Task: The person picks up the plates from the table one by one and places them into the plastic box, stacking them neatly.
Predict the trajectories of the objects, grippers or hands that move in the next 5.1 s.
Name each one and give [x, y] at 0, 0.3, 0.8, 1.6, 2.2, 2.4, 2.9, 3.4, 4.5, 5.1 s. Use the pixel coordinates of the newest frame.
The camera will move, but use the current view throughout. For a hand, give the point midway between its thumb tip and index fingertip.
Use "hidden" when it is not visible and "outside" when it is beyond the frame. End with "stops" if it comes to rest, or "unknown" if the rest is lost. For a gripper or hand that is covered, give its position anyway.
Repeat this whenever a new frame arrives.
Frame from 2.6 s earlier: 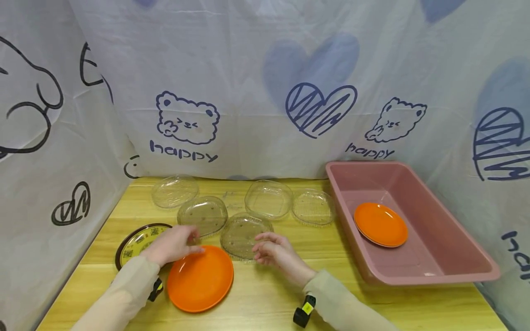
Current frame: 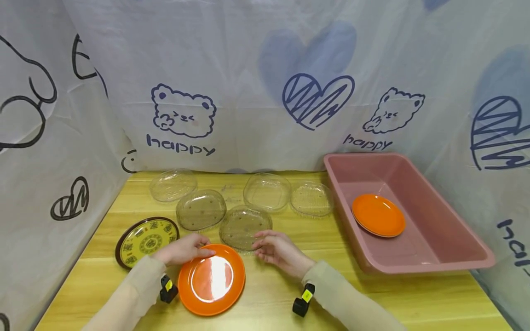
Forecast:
orange plate: [212, 279] [214, 280] [222, 282] [239, 272] [252, 264] [255, 261] [265, 253] [274, 242] [282, 224] [285, 220]
left hand: [215, 251] [219, 250] [227, 250] [241, 243] [251, 234] [252, 234] [258, 228] [263, 220] [262, 209] [263, 209]
right hand: [255, 235] [256, 235] [260, 234] [275, 229] [283, 226] [285, 225] [288, 224] [295, 221] [303, 212] [303, 208]

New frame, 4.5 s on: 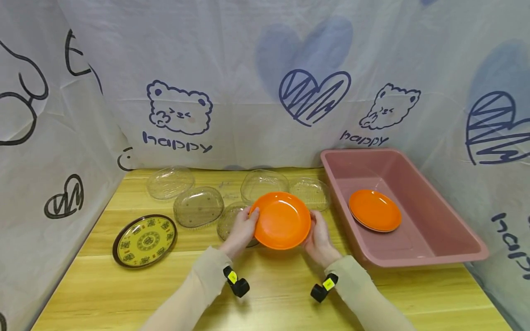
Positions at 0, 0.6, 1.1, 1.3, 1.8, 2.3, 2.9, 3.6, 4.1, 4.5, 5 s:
orange plate: [280, 221] [282, 217] [284, 217] [285, 217] [286, 218] [289, 218] [294, 215] [304, 209] [318, 202] [331, 194] [353, 187]
left hand: [260, 206] [261, 206] [263, 207] [265, 208] [266, 209] [267, 209] [265, 204] [269, 199] [282, 199] [293, 201] [312, 207]
right hand: [301, 208] [300, 204] [296, 209] [295, 211] [297, 213] [300, 214] [303, 212] [313, 206] [328, 200] [341, 193] [360, 186]

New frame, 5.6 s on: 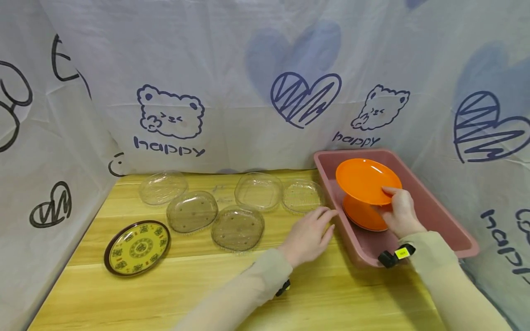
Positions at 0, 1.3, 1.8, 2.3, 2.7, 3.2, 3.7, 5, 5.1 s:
orange plate: [369, 181] hidden hidden [375, 195] [372, 199] [371, 202] [370, 203] stops
left hand: [331, 216] [352, 235] stops

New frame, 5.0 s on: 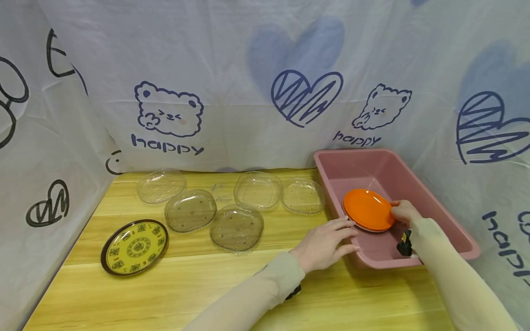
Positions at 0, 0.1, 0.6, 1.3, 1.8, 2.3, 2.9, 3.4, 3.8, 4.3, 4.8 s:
right hand: [384, 208] [384, 207] [385, 207] [385, 198] [368, 172] [325, 161] [277, 183] [247, 199] [234, 207] [223, 218] [218, 224]

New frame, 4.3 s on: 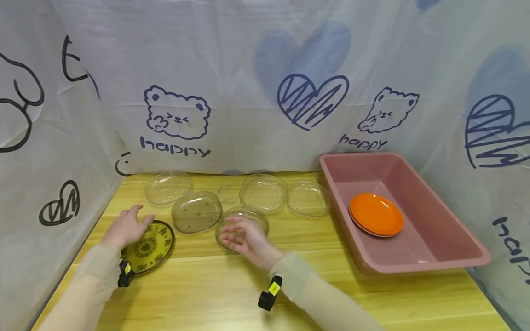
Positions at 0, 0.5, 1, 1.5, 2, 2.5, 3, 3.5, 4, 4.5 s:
yellow patterned plate with brown rim: [146, 247] [146, 247] [145, 248] [147, 249] [149, 251] [151, 252] [154, 258] [158, 255] [173, 244] [196, 232]
left hand: [152, 207] [146, 215] [146, 220] [148, 232] unknown
right hand: [228, 219] [223, 226] [221, 228] [219, 232] [219, 233] [219, 233] [220, 233] [225, 231] [235, 226] [251, 220]

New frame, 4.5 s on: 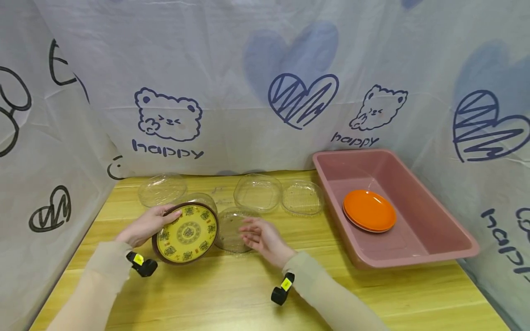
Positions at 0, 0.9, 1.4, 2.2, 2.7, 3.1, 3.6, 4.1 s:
yellow patterned plate with brown rim: [186, 233] [228, 217] [243, 214] [256, 212] [263, 212] [269, 214] [273, 214] [275, 214]
left hand: [187, 208] [216, 198] [226, 198] [237, 200] [245, 203] [251, 205] [255, 207] [256, 207]
right hand: [245, 220] [264, 213] [272, 208] [278, 205] [278, 206] [282, 207] [285, 209] [286, 209]

